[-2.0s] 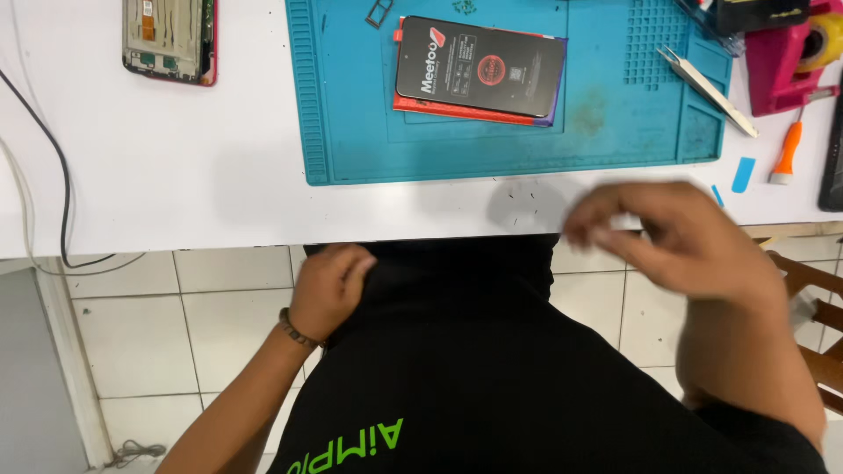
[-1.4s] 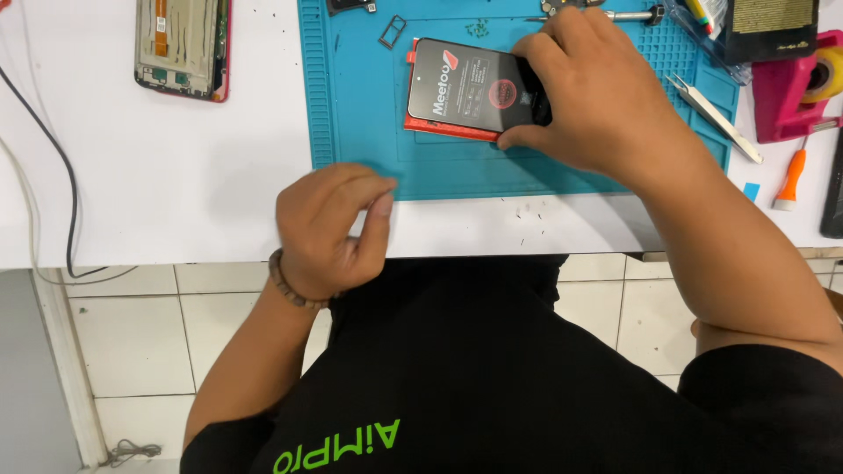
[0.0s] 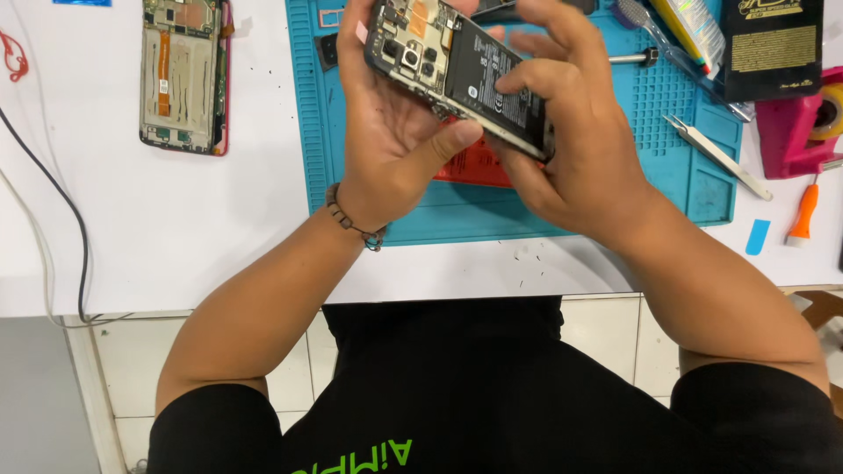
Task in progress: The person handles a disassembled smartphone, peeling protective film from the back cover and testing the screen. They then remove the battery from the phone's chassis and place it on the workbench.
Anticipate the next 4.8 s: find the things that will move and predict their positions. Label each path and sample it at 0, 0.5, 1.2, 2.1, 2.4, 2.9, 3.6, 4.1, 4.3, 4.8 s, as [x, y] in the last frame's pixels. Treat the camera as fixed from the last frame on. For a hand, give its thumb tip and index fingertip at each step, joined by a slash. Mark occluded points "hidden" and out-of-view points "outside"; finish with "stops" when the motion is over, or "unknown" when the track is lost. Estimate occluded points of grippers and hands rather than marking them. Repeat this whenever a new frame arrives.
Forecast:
black smartphone with Meetoo screen film and open back: [461, 72] [467, 92] [448, 103] [470, 85] [469, 86] [466, 100] [466, 96] [451, 98] [447, 101] [438, 101]
left hand: [473, 134]/[374, 1] [481, 142]/[425, 23] [447, 143]/[414, 36] [432, 108]/[416, 60] [435, 108]/[413, 50] [462, 118]/[428, 43] [468, 123]/[435, 36] [457, 137]/[430, 51] [451, 139]/[422, 50] [444, 139]/[420, 60]
right hand: [501, 126]/[506, 88] [486, 164]/[477, 74] [466, 170]/[455, 95] [537, 100]/[445, 95] [538, 97]/[450, 93] [498, 164]/[478, 80] [499, 149]/[474, 88] [486, 152]/[459, 99] [476, 157]/[454, 104] [462, 160]/[445, 106]

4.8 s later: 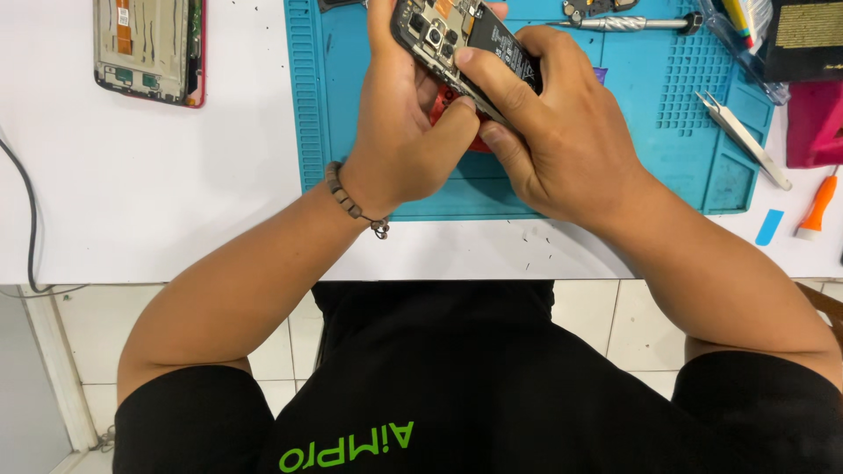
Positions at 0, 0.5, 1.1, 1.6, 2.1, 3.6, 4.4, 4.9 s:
black smartphone with Meetoo screen film and open back: [468, 53] [513, 35] [487, 46] [462, 41] [500, 66] [517, 105] [508, 92] [491, 76]
left hand: [466, 101]/outside [470, 75]/[461, 22] [427, 34]/[484, 12] [419, 8]/[463, 11] [458, 60]/[507, 38] [544, 153]/outside [493, 93]/outside [464, 72]/outside
right hand: [484, 127]/[471, 60] [587, 74]/outside [591, 80]/[530, 5] [543, 190]/[481, 132] [614, 110]/outside [596, 68]/[594, 81] [575, 73]/[597, 64] [596, 56]/[592, 30]

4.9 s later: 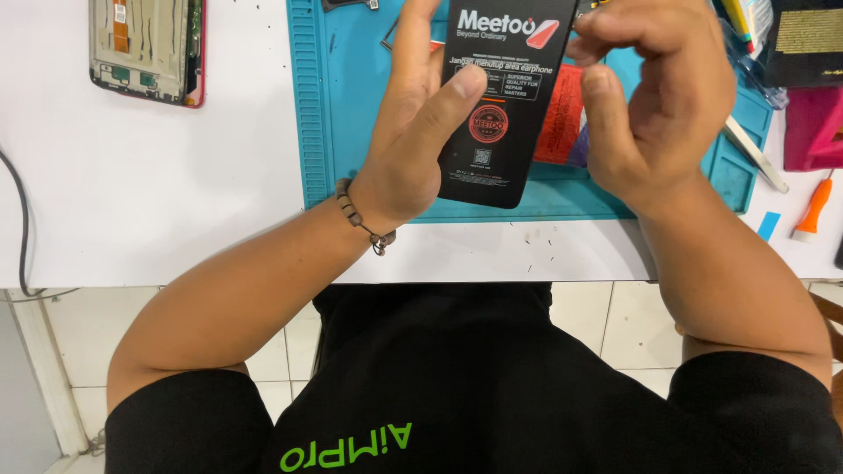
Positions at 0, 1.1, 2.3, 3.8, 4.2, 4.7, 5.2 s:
black smartphone with Meetoo screen film and open back: [501, 82] [521, 62] [501, 65] [528, 60] [520, 69] [527, 75] [520, 77]
left hand: [476, 78]/outside [507, 107]/outside [462, 96]/[486, 25] [543, 119]/outside [485, 98]/[476, 2] [551, 158]/[487, 9] [435, 24]/[423, 35]
right hand: [605, 64]/[602, 38] [532, 142]/[528, 66] [512, 135]/[498, 81] [595, 95]/[531, 4] [585, 109]/[519, 35] [603, 87]/[519, 29] [604, 91]/[524, 40]

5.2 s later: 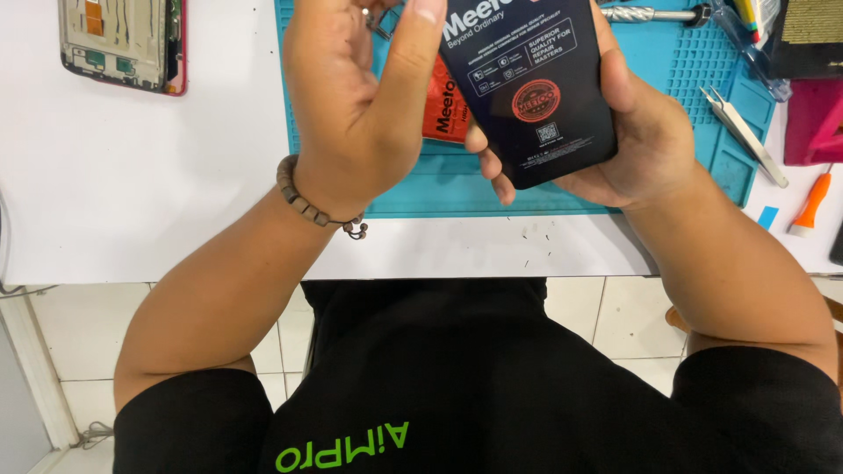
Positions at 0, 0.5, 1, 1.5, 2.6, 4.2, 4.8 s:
black smartphone with Meetoo screen film and open back: [523, 63] [519, 65] [503, 70] [516, 52] [513, 54] [502, 71] [526, 57]
left hand: [433, 2]/[419, 15] [465, 22]/[446, 17] outside [491, 59]/outside [489, 59]/outside [473, 32]/[448, 3] [486, 97]/outside
right hand: [615, 79]/[528, 23] [609, 84]/[517, 16] [585, 102]/[495, 18] [604, 78]/outside [603, 76]/outside [594, 83]/[506, 10] [615, 70]/[545, 2]

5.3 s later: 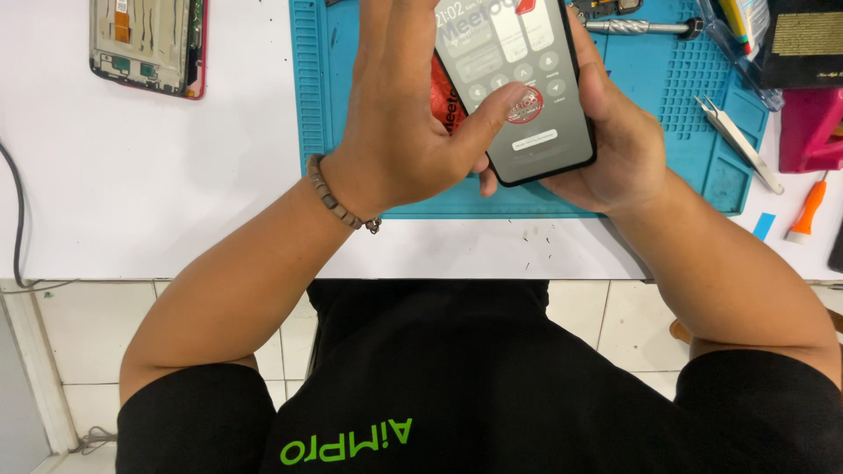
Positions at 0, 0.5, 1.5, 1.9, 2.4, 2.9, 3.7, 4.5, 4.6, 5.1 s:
black smartphone with Meetoo screen film and open back: [510, 70] [518, 66] [486, 84] [494, 72] [502, 64] [493, 76] [510, 56] [537, 40] [548, 40] [523, 51]
left hand: [521, 94]/[475, 6] [478, 113]/[483, 5] [469, 23]/outside [543, 106]/outside [531, 91]/outside [468, 20]/outside [548, 115]/outside [497, 51]/outside [516, 73]/outside [542, 132]/outside
right hand: [587, 83]/[525, 2] [600, 78]/[539, 4] [568, 107]/[485, 37] [570, 91]/[494, 18] [577, 90]/[499, 8] [578, 97]/[488, 29] [585, 85]/[501, 7] [615, 83]/outside [597, 97]/[554, 10] [523, 138]/[554, 33]

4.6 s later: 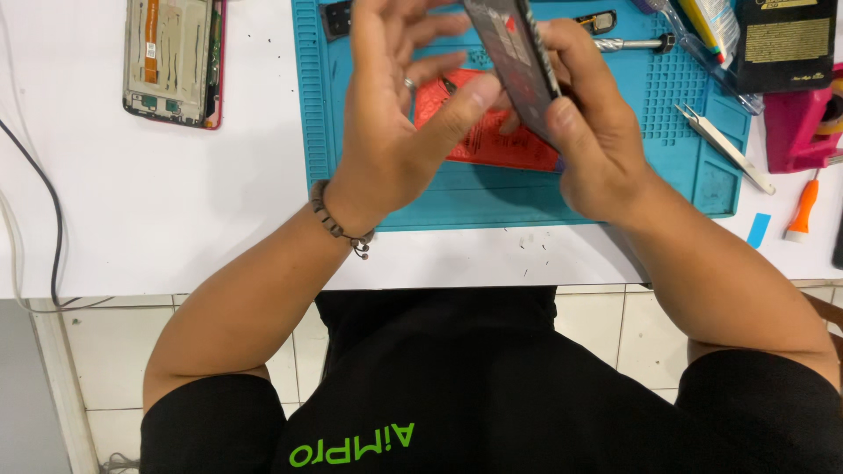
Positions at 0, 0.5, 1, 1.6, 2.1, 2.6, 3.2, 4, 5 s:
black smartphone with Meetoo screen film and open back: [516, 66] [497, 76] [482, 73] [486, 81] [475, 83] [496, 10] [486, 37] stops
left hand: [491, 95]/outside [519, 145]/[499, 20] [512, 127]/[485, 22] [474, 112]/outside [467, 129]/[456, 21] unknown
right hand: [560, 112]/[522, 40] [504, 152]/[522, 59] [490, 174]/[504, 64] [511, 149]/[495, 76] [492, 145]/[482, 74] [501, 65]/outside [493, 85]/[482, 15] [499, 97]/[490, 22] [502, 99]/[494, 29]

